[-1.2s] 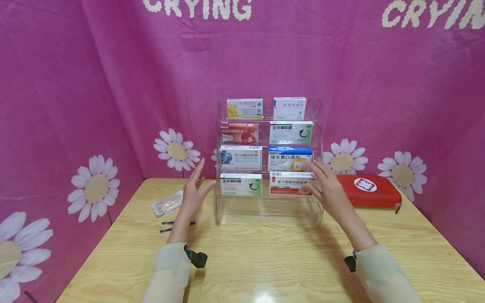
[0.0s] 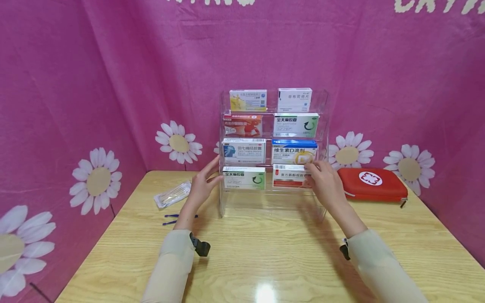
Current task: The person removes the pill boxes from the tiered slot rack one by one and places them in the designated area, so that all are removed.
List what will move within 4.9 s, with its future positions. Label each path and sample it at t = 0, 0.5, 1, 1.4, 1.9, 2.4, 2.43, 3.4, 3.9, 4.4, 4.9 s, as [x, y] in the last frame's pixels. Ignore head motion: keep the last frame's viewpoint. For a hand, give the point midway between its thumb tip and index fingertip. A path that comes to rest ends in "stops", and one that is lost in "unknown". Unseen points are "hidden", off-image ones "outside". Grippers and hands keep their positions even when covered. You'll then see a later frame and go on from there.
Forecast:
red and white pill box: [295, 176] [293, 174] [292, 167] [294, 161] [274, 174] [250, 197] [249, 199] [228, 224] [224, 227] [222, 230] [219, 233]
right hand: [306, 170] [305, 168] [307, 164] [311, 162] [293, 173] [267, 192] [266, 193] [243, 214] [239, 214] [239, 219] [238, 221]

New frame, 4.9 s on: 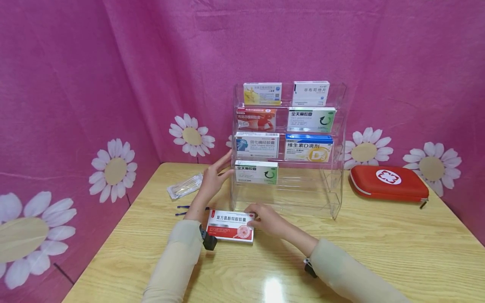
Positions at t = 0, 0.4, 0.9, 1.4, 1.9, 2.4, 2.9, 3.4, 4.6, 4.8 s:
green and white pill box: [256, 173] [256, 173] [256, 173] [256, 173] [256, 173] [256, 173] [256, 172] [257, 168] [273, 190] [275, 204]
right hand: [249, 216] [249, 217] [252, 209] [261, 195] [272, 175] [272, 167] [271, 168] [274, 166] [294, 189] [294, 199]

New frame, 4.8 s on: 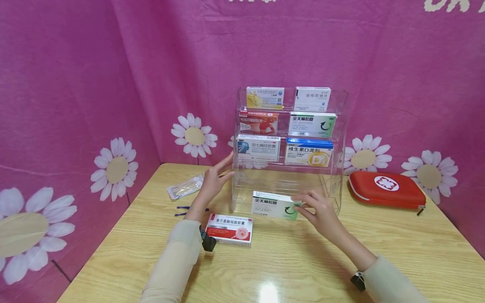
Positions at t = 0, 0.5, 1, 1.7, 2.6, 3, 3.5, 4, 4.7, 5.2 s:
green and white pill box: [275, 206] [278, 224] [277, 230] [277, 233] stops
right hand: [294, 202] [294, 215] [294, 219] [292, 223] [300, 204] [311, 178] [325, 151] [320, 146] [319, 148] [323, 142]

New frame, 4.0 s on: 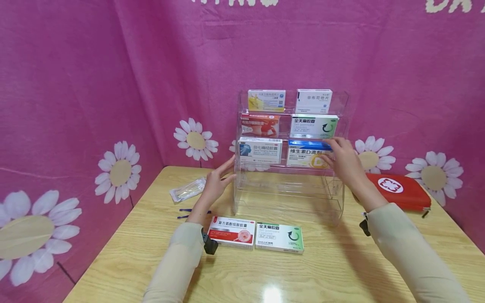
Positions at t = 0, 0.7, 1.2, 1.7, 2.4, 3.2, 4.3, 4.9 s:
blue and orange vitamin D box: [311, 154] [310, 154] [311, 146] [311, 139] [286, 173] [252, 245] [232, 263] [225, 265]
right hand: [321, 148] [321, 150] [324, 144] [326, 139] [305, 175] [270, 233] [252, 249] [247, 250]

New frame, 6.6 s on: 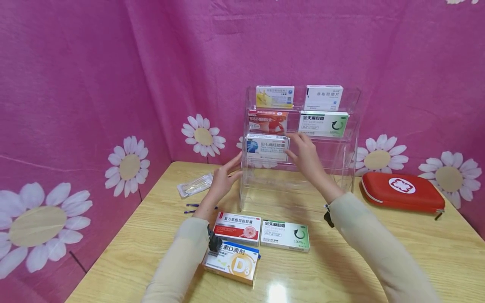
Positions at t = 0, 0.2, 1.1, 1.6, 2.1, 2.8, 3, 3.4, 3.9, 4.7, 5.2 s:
pale blue pill box with head graphic: [268, 147] [268, 148] [270, 147] [280, 146] [289, 152] [290, 202] [292, 225] [294, 256] [291, 271] [288, 271] [285, 271]
right hand: [286, 143] [284, 144] [290, 142] [299, 141] [311, 151] [316, 201] [317, 221] [317, 243] [314, 255] [308, 257] [312, 252]

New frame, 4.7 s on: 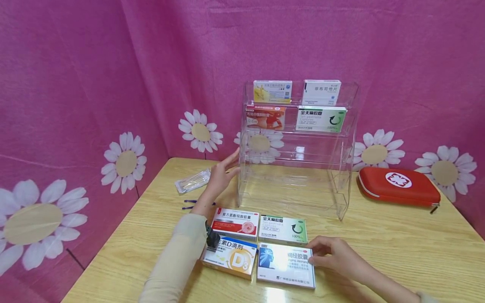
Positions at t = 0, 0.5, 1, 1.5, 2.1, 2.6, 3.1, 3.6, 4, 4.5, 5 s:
green and white pill box: [321, 119] [321, 119] [321, 119] [321, 119] [321, 119] [319, 120] [319, 119] [319, 110] [316, 106] [318, 129] [328, 178]
right hand: [305, 252] [310, 247] [318, 201] [328, 147] [336, 116] [333, 117] [333, 116] [336, 109] [336, 107] [339, 130] [348, 176]

